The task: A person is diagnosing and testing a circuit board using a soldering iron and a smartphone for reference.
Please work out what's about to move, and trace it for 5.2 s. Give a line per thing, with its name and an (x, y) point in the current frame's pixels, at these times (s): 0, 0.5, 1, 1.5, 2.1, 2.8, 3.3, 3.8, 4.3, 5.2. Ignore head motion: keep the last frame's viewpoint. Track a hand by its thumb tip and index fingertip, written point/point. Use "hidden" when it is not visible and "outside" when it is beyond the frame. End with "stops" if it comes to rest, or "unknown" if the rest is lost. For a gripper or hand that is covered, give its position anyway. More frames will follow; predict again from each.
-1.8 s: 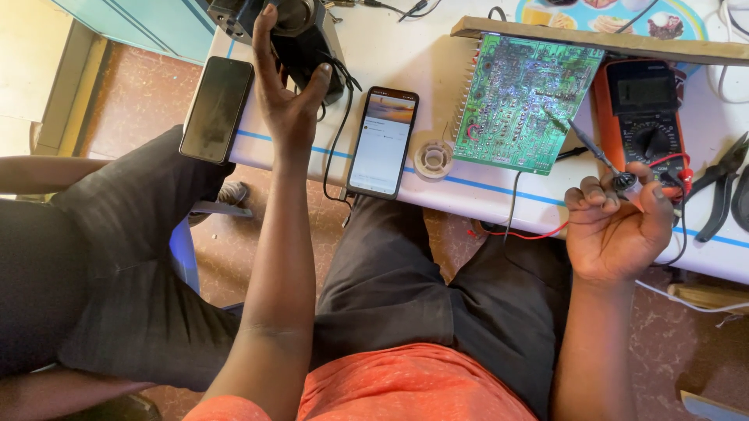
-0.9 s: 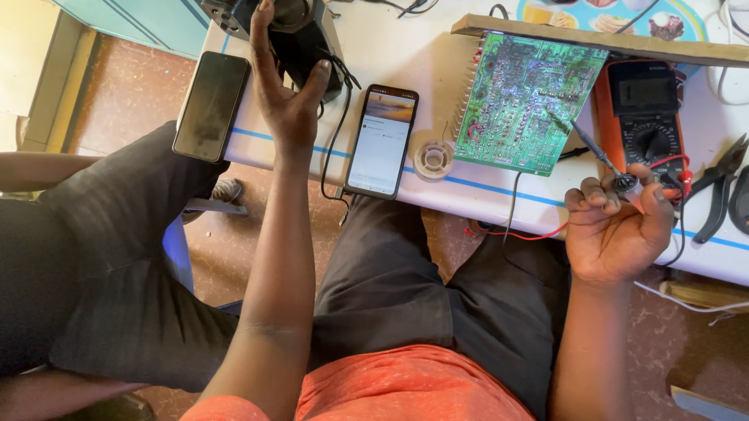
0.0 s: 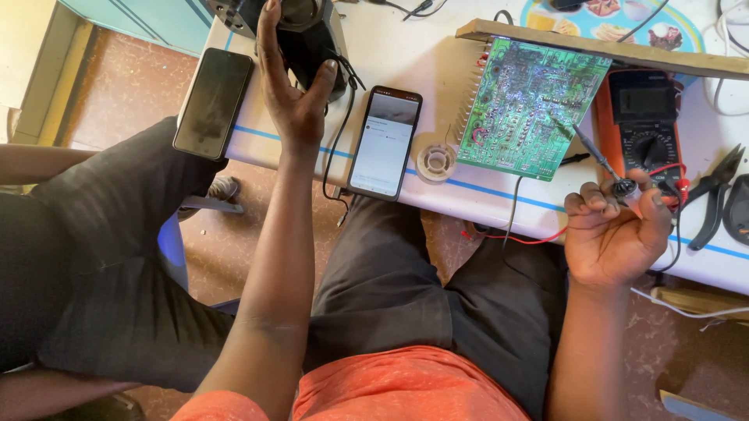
soldering iron: (620, 185) (621, 185) (621, 185) (618, 185) (597, 196) (590, 174) (582, 177) (622, 176) (643, 178) (645, 178)
black cylindrical speaker: (304, 37) (305, 36) (304, 35) (316, 31) (317, 31) (321, 24) (321, 24) (310, 31) stops
left hand: (326, 65)/(271, 13) (327, 66)/(270, 11) (326, 64)/(270, 12) (335, 55)/(281, 15) (336, 55)/(281, 14) (338, 53)/(283, 8) (338, 50)/(287, 8) (332, 56)/(279, 9) (330, 60)/(275, 10) (265, 73)/(256, 42)
right hand: (648, 196)/(636, 178) (652, 197)/(636, 179) (651, 197)/(636, 178) (647, 194)/(633, 175) (619, 214)/(606, 190) (609, 187)/(600, 165) (597, 193)/(589, 171) (647, 192)/(637, 168) (669, 190)/(657, 169) (669, 193)/(660, 170)

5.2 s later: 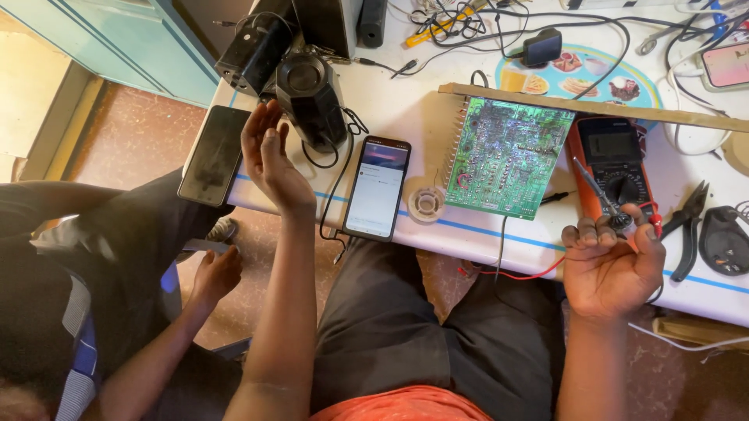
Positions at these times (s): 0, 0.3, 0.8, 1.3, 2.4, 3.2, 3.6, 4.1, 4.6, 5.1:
left hand: (270, 134)/(262, 108) (311, 133)/(276, 100) (335, 121)/(277, 83) stops

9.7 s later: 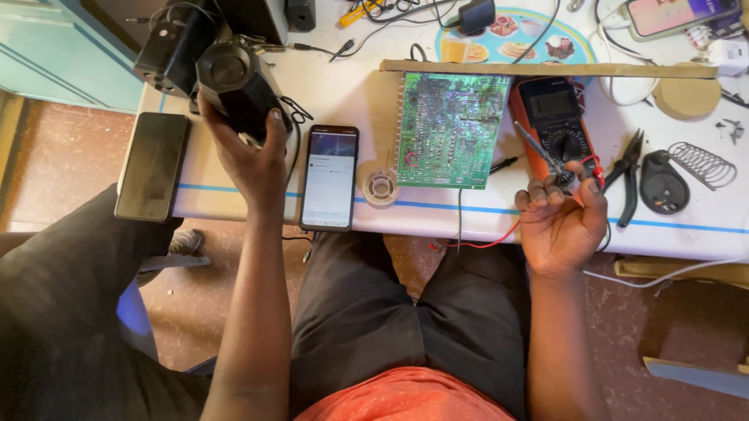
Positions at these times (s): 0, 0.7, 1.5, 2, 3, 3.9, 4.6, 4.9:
soldering iron: (563, 177) (542, 184) (527, 184) (523, 187) (525, 184) (525, 183) (540, 180) (541, 182)
right hand: (584, 185)/(573, 168) (567, 192)/(552, 169) (546, 195)/(534, 170) (536, 198)/(530, 177) (540, 193)/(533, 172) (542, 194)/(533, 172) (566, 192)/(552, 168) (563, 192)/(550, 168)

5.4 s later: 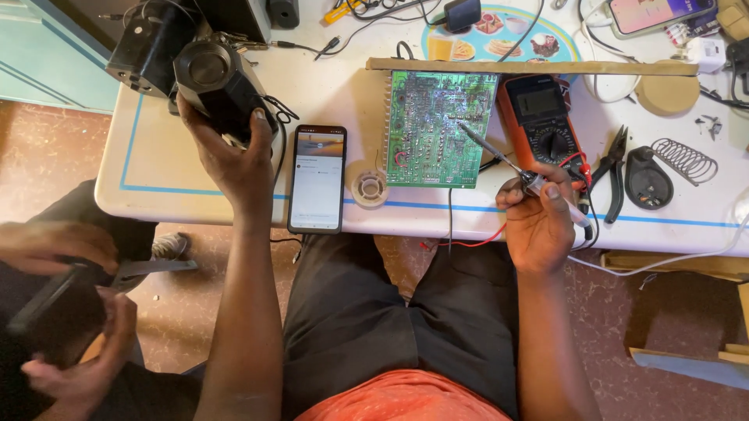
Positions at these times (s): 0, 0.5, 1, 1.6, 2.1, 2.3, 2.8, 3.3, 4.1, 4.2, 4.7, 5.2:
soldering iron: (527, 179) (528, 179) (529, 180) (527, 181) (527, 180) (527, 180) (528, 181) (529, 179) (536, 174) (538, 173) (539, 177) (546, 184)
left hand: (256, 111)/(177, 88) (253, 116)/(192, 104) (251, 106)/(211, 99) (256, 112)/(179, 88) (256, 111)/(178, 88) (257, 112)/(177, 89) (255, 112)/(179, 88) (262, 116)/(182, 87) (262, 142)/(195, 86) (262, 139)/(193, 83) (261, 121)/(173, 79) (256, 124)/(185, 88)
right hand: (550, 188)/(537, 164) (551, 190)/(537, 163) (552, 190)/(536, 164) (550, 188)/(535, 164) (549, 189)/(536, 166) (549, 189)/(536, 167) (549, 189)/(536, 166) (552, 187)/(538, 164) (559, 182)/(546, 159) (564, 182)/(548, 159) (564, 186)/(550, 164) (570, 193)/(557, 174)

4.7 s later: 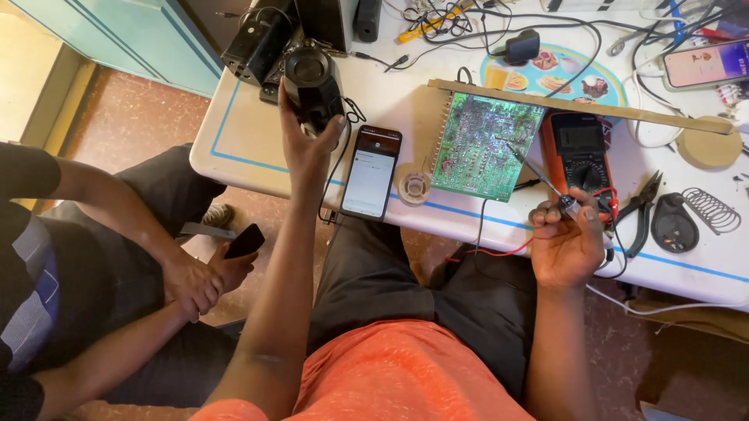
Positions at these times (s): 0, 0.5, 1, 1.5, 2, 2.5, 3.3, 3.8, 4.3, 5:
black cylindrical speaker: (314, 89) (314, 92) (319, 97) (323, 102) (324, 98) (313, 81) (313, 81) (311, 78) (313, 79) (317, 86)
left hand: (341, 119)/(282, 77) (337, 120)/(290, 84) (337, 122)/(289, 83) (314, 128)/(302, 99) (337, 140)/(305, 99) (306, 142)/(294, 109) (324, 108)/(265, 68) (312, 102)/(287, 72) (313, 106)/(298, 71) (310, 93)/(326, 56)

